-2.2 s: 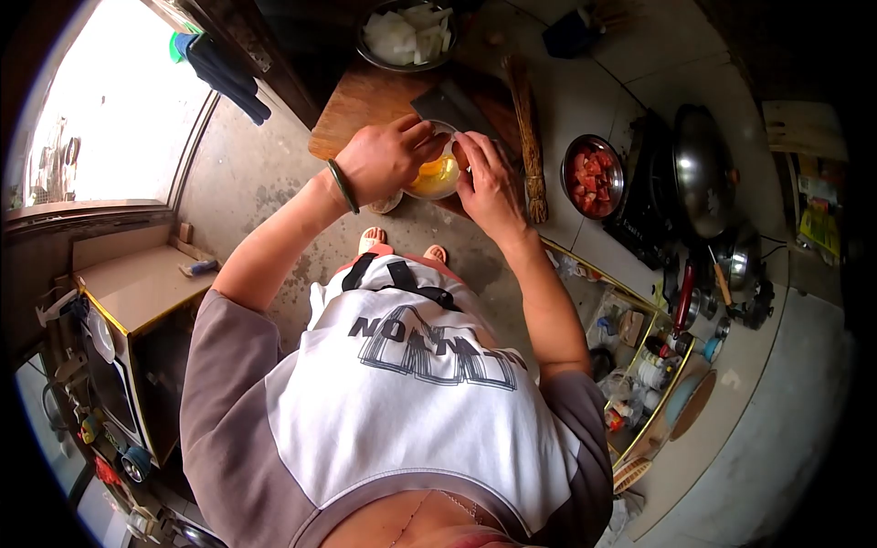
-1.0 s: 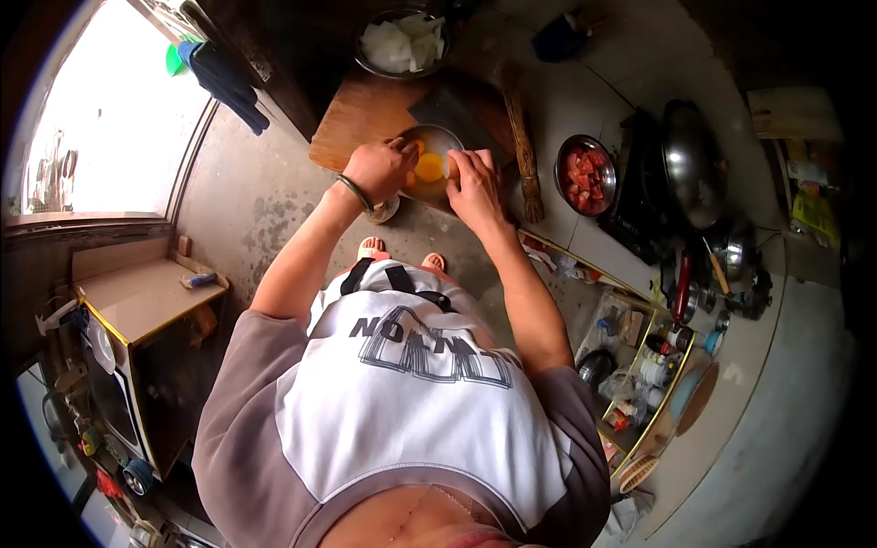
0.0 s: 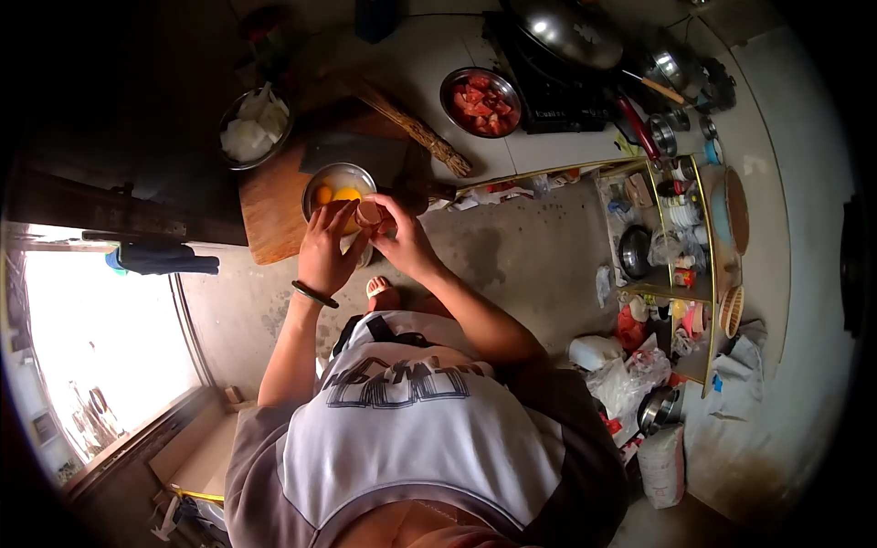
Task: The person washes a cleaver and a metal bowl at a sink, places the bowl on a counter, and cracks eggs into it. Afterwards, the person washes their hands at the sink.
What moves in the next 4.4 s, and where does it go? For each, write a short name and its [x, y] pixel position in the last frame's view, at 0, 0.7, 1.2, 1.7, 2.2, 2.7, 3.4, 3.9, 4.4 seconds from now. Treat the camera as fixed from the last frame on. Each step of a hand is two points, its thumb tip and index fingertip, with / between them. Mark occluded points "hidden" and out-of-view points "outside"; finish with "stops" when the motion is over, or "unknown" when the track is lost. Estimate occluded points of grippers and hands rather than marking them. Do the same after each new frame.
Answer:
brown eggshell half: [369, 211] [575, 406] hidden hidden hidden hidden hidden hidden hidden
left hand: [365, 232]/[354, 202] [545, 326]/[556, 309] [533, 344]/[535, 324] [349, 359]/[335, 345] [213, 410]/[220, 389] [305, 536]/[303, 532] outside outside outside
right hand: [362, 234]/[365, 199] [570, 405]/[576, 412] [548, 368]/[552, 362] [484, 320]/[487, 310] [314, 348]/[309, 336] [238, 449]/[232, 445] outside outside outside

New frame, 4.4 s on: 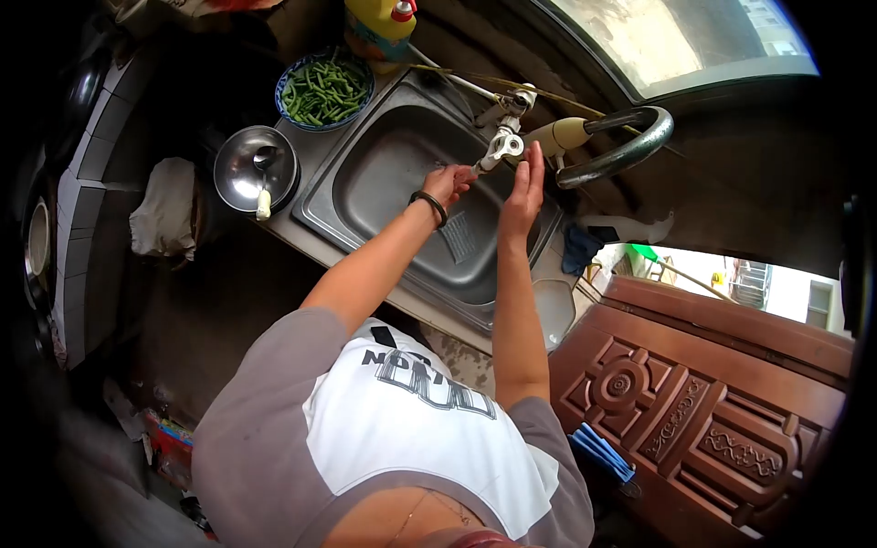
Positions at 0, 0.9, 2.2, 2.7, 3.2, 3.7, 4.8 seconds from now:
left hand: [458, 168]/[470, 170] [445, 157]/[456, 170] [467, 244]/[465, 230] [593, 423]/[592, 411] [615, 396]/[612, 383] [647, 338]/[642, 326] [654, 215]/[647, 216]
right hand: [522, 164]/[529, 143] [452, 169]/[442, 171] [505, 282]/[527, 267] [457, 489]/[456, 491] [490, 477]/[495, 476] [553, 447]/[551, 446] [670, 306]/[671, 308]

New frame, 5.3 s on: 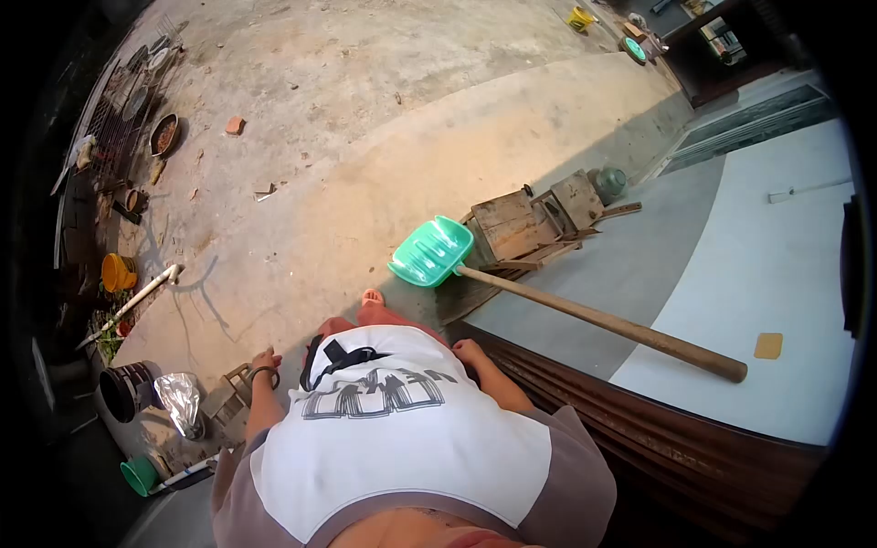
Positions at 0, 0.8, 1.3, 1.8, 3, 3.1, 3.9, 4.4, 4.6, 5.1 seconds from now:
left hand: [273, 345]/[276, 352] [439, 14]/[435, 21] [472, 42]/[468, 45] [599, 30]/[594, 32] [679, 48]/[677, 49] [678, 50]/[676, 50] [690, 54]/[688, 54] [685, 54]/[683, 54] [689, 51]/[690, 50] [696, 46]/[695, 47]
right hand: [448, 351]/[452, 351] [484, 225]/[480, 232] [597, 76]/[598, 80] [624, 111]/[623, 111] [685, 100]/[684, 101] [689, 101]/[689, 103] [706, 91]/[705, 93] [712, 87]/[711, 88] [716, 73]/[716, 73] [711, 75]/[711, 75]

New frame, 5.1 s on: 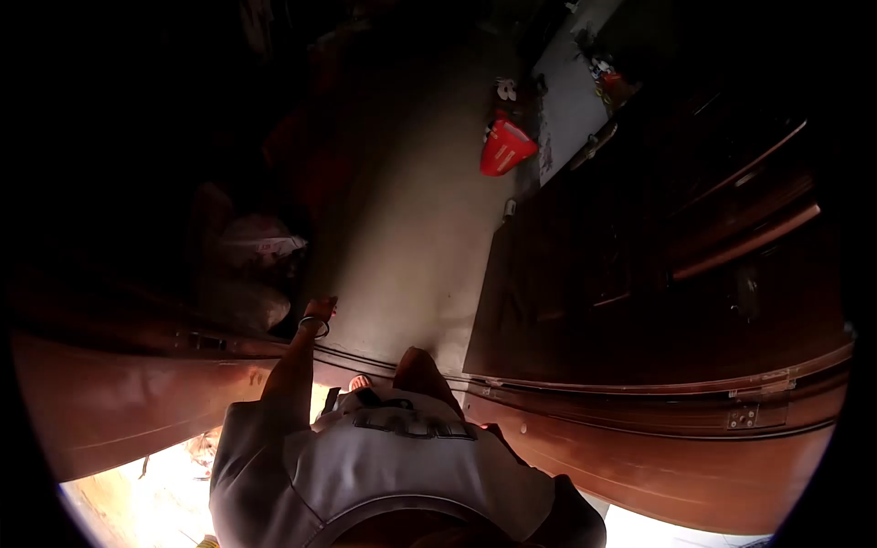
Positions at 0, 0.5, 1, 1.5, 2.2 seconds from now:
left hand: [336, 302]/[336, 307] [327, 263]/[330, 272] [362, 123]/[361, 130] [401, 61]/[402, 62] [419, 17]/[416, 18]
right hand: [472, 423]/[471, 428] [486, 214]/[489, 219] [470, 135]/[474, 141] [491, 102]/[493, 106] [477, 43]/[480, 47]

